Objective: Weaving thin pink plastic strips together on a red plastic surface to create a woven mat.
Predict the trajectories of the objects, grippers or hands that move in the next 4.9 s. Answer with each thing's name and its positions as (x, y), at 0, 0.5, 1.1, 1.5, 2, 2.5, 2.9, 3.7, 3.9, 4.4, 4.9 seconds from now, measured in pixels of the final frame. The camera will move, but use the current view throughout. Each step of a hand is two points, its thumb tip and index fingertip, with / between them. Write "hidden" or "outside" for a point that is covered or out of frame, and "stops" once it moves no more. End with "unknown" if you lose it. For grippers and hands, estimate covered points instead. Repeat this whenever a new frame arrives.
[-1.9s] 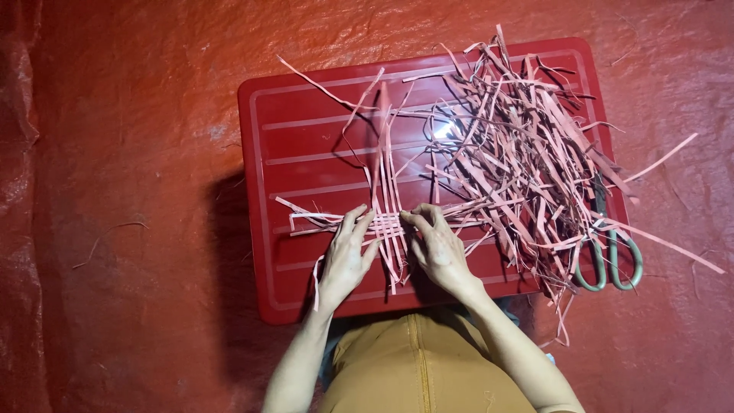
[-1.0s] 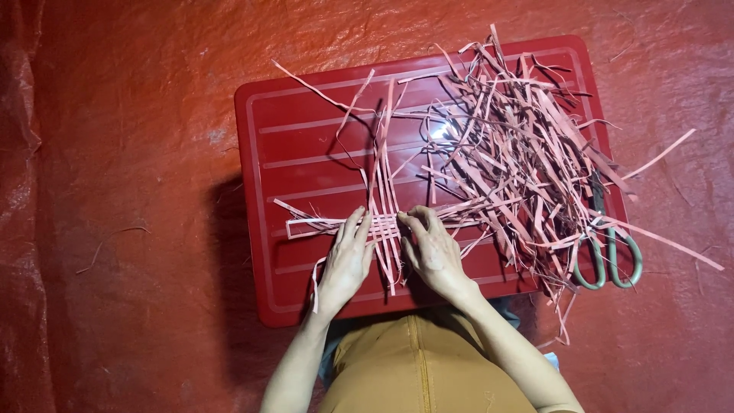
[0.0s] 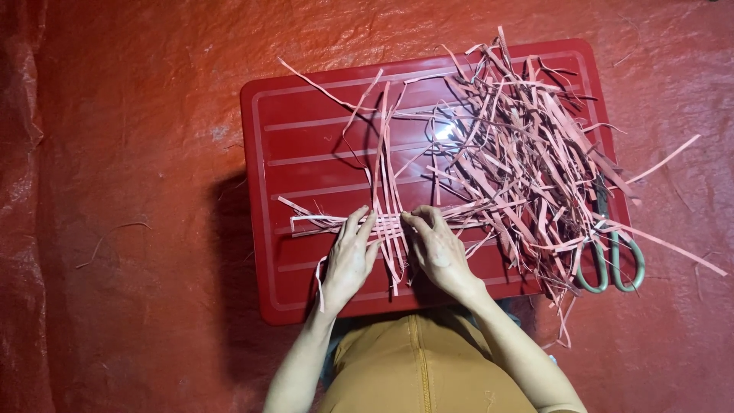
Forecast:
right hand: (414, 241)/(407, 215) (415, 240)/(406, 213) (417, 243)/(407, 213) (418, 242)/(407, 213) (417, 239)/(407, 211) (429, 235)/(415, 208) (422, 234)/(411, 209) stops

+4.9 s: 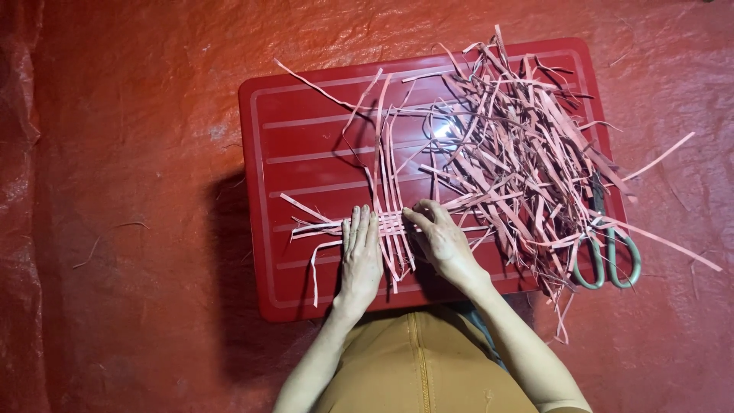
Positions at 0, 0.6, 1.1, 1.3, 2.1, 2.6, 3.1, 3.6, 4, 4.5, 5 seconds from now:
right hand: (419, 235)/(406, 209) (416, 233)/(408, 208) (421, 232)/(409, 208) (418, 232)/(407, 208) (418, 238)/(405, 210) (413, 236)/(405, 211) (403, 224)/(406, 213) (405, 227)/(407, 209) (416, 225)/(409, 202) (409, 233)/(400, 209) (409, 232)/(397, 207)

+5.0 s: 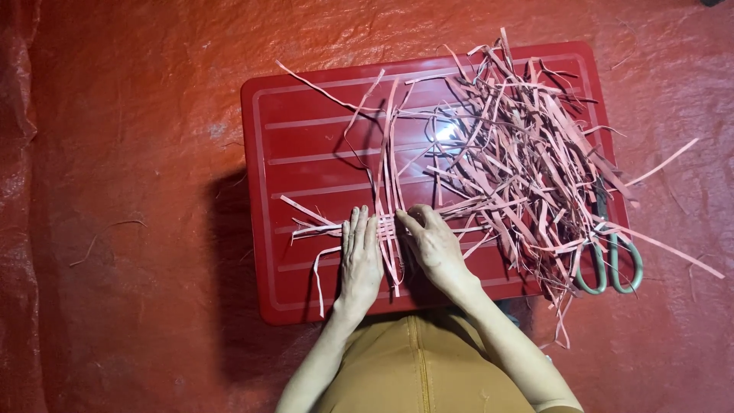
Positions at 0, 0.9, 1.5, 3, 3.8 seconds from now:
right hand: (412, 235)/(400, 210) (412, 235)/(397, 213) (408, 247)/(396, 216) (389, 249)/(381, 209) (393, 252)/(384, 212)

